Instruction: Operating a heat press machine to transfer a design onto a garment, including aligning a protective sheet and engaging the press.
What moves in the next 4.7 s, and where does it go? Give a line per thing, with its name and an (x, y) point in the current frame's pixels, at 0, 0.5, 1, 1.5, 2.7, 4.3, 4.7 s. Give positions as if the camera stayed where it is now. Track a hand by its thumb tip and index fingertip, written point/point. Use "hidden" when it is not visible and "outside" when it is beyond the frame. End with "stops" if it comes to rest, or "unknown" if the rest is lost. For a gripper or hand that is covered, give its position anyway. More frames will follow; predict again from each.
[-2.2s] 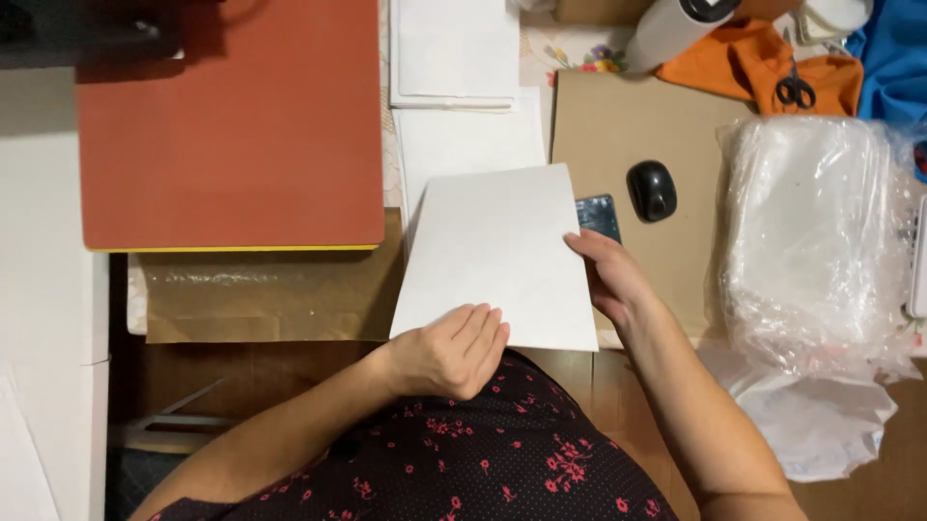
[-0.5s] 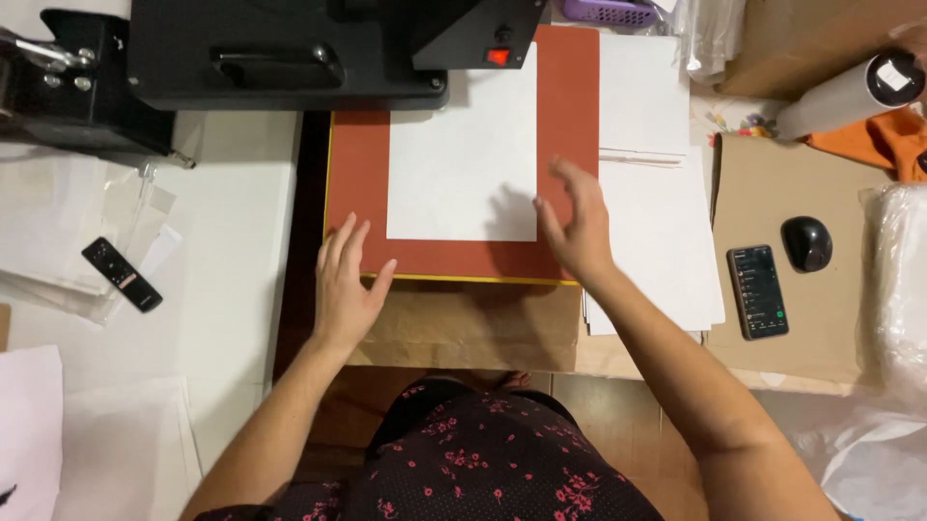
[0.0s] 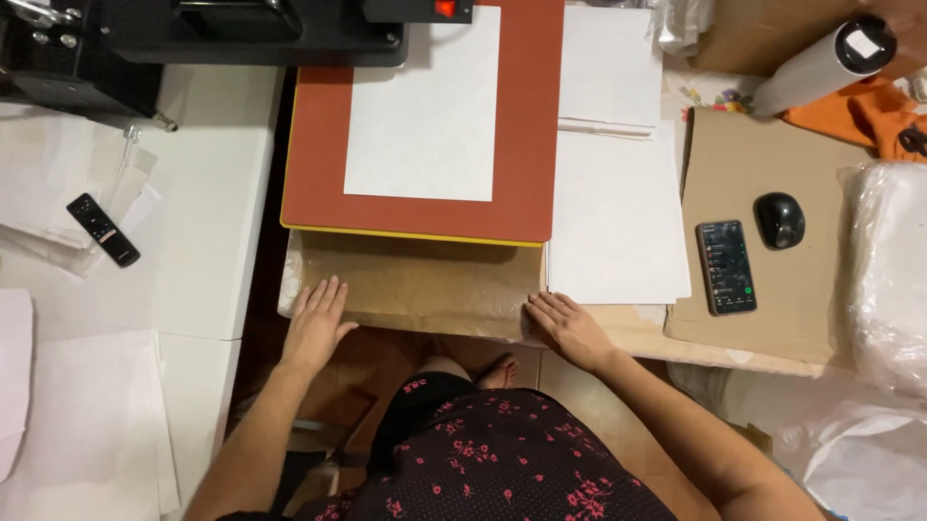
brown protective sheet: (420, 285) (415, 280) (415, 223) (407, 180) (393, 153) hidden hidden
black heat press upper platen: (253, 29) (253, 29) (253, 29) (253, 29) (253, 29) (410, 89) (421, 93)
left hand: (354, 322)/(344, 284) (316, 319)/(329, 313) (237, 195)/(257, 207) (275, 227)/(277, 228) (293, 171)/(275, 154) (277, 43)/outside (281, 40)/outside
right hand: (533, 331)/(525, 304) (536, 339)/(524, 314) (547, 149)/(545, 150) (540, 68)/(540, 75) outside (532, 135)/(525, 124) unknown

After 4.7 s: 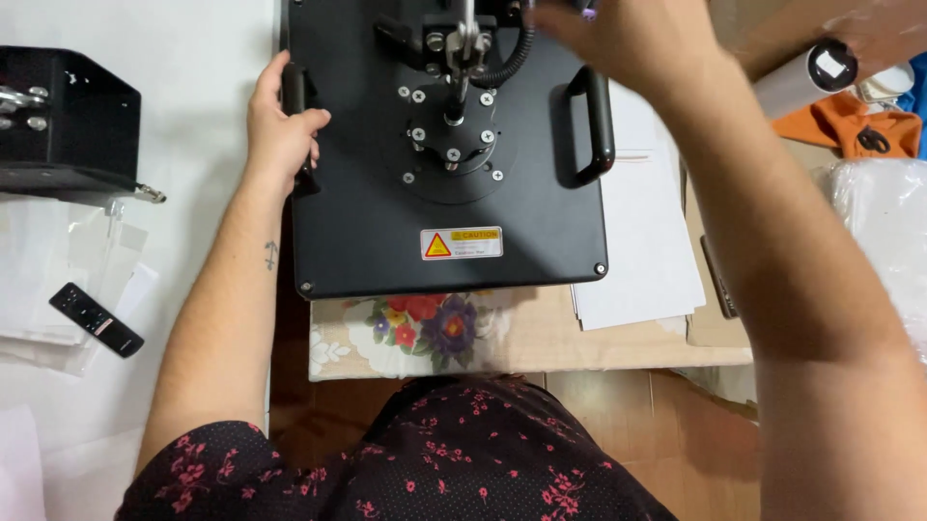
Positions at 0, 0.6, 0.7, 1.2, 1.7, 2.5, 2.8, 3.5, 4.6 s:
heat press lever with red grip: (468, 17) (493, 26) (482, 135) (465, 224) (444, 204) (415, 209) (414, 203) (395, 211) (388, 209)
left hand: (322, 117)/(286, 53) (316, 124)/(291, 52) (317, 124)/(297, 55) (420, 141)/(411, 147) (510, 221)/(498, 205) (501, 218)/(460, 230) (497, 211)/(471, 210) (478, 210)/(441, 223) (465, 207)/(435, 216)

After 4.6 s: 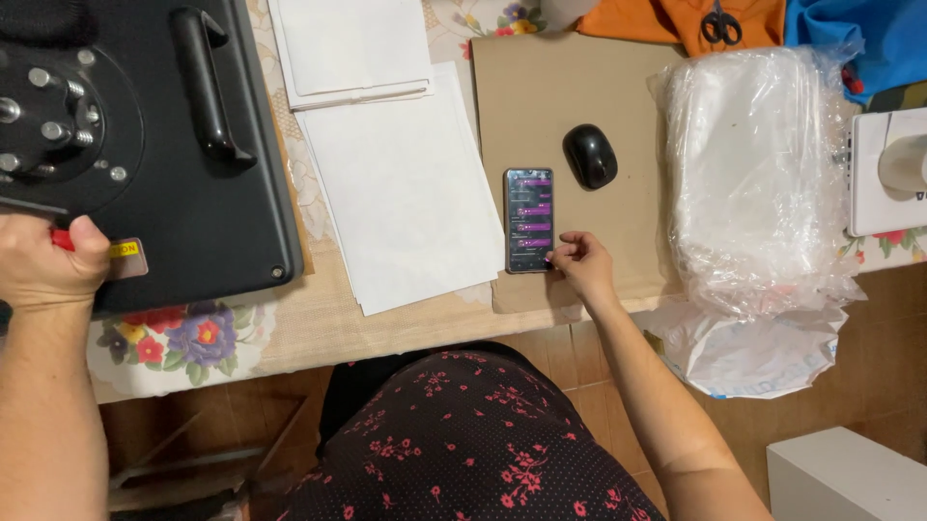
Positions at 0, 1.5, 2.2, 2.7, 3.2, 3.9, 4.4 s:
heat press lever with red grip: (29, 217) outside outside outside outside outside outside
left hand: (87, 212)/(66, 224) (38, 214)/(13, 223) outside (14, 262)/outside (17, 249)/outside (2, 239)/outside outside
right hand: (552, 254)/(561, 240) outside outside outside outside outside outside

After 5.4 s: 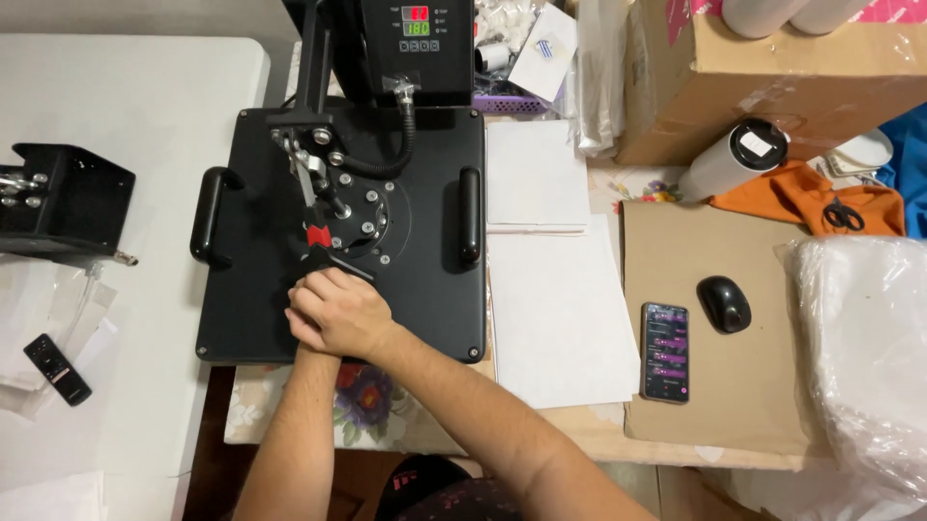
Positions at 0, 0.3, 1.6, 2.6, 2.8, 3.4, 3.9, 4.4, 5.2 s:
left hand: (291, 309)/(306, 303) (305, 308)/(324, 302) (286, 388)/(300, 381) (406, 282)/(394, 292) (383, 282)/(369, 295) (380, 284)/(361, 294) (363, 281)/(341, 303) (360, 281)/(340, 309) (374, 282)/(354, 301)
right hand: (288, 312)/(299, 304) (288, 312)/(300, 305) (297, 307)/(309, 300) (293, 315)/(305, 302) (294, 317)/(305, 303) (647, 420)/(708, 402) (651, 400)/(705, 394) (654, 401)/(699, 398) (425, 416)/(426, 382)

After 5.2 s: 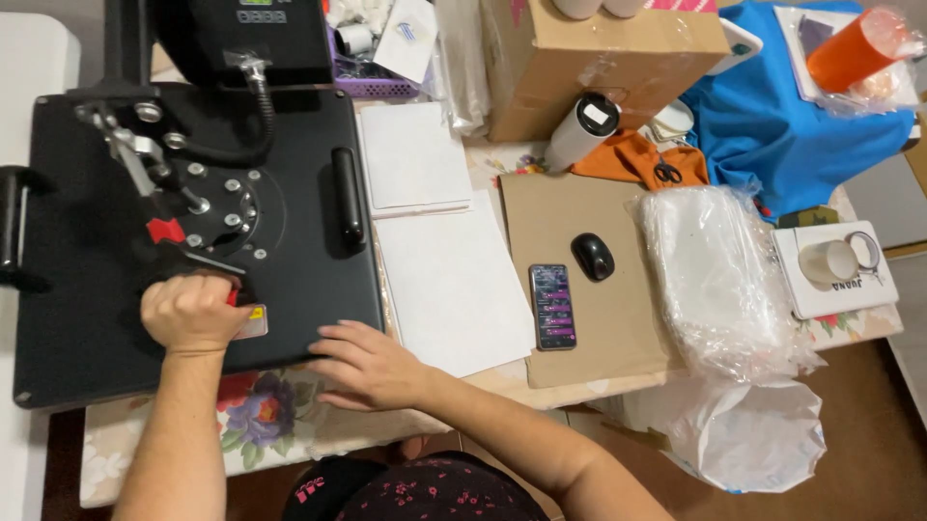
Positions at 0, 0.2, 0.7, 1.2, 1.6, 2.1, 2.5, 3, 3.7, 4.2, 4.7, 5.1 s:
heat press lever with red grip: (185, 268) (200, 264) (248, 258) (269, 248) (260, 248) (250, 252) stops
left hand: (241, 270)/(220, 296) (228, 277)/(213, 297) (170, 286)/(196, 305) (229, 278)/(230, 290) (238, 281)/(240, 291) (210, 328)/(201, 292) (8, 198)/outside (33, 187)/(3, 180) (26, 183)/(6, 187) stops
right hand: (318, 397)/(313, 362) (183, 374)/(179, 339) (132, 331)/(136, 307) (113, 255)/(144, 279) (115, 225)/(169, 215) (135, 228)/(185, 241) (139, 230)/(194, 226) (145, 233)/(194, 230) (144, 234)/(194, 231) stops

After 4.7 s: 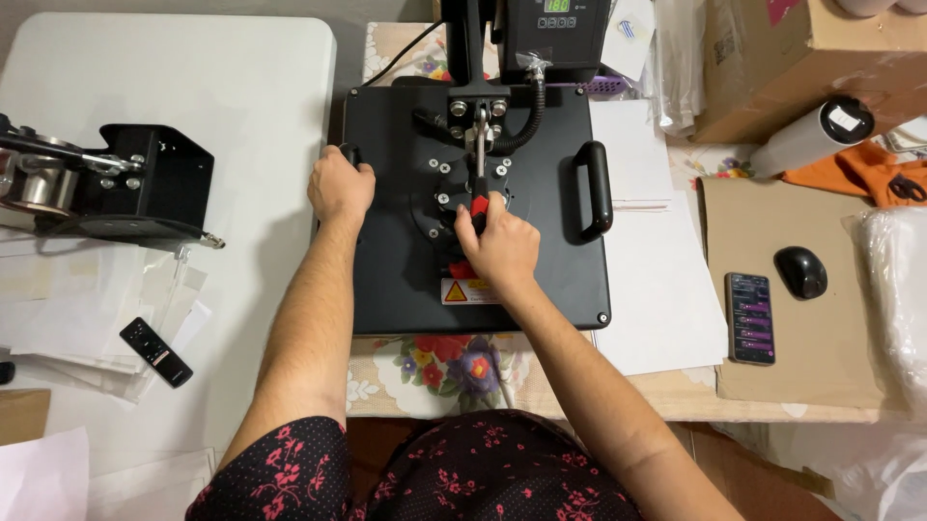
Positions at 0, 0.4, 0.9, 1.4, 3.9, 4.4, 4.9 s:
right hand: (460, 213)/(487, 213) (460, 213)/(486, 214) (460, 213)/(487, 211) (460, 213)/(487, 211) (741, 375)/(780, 355) (650, 358)/(666, 335) (501, 231)/(551, 177)

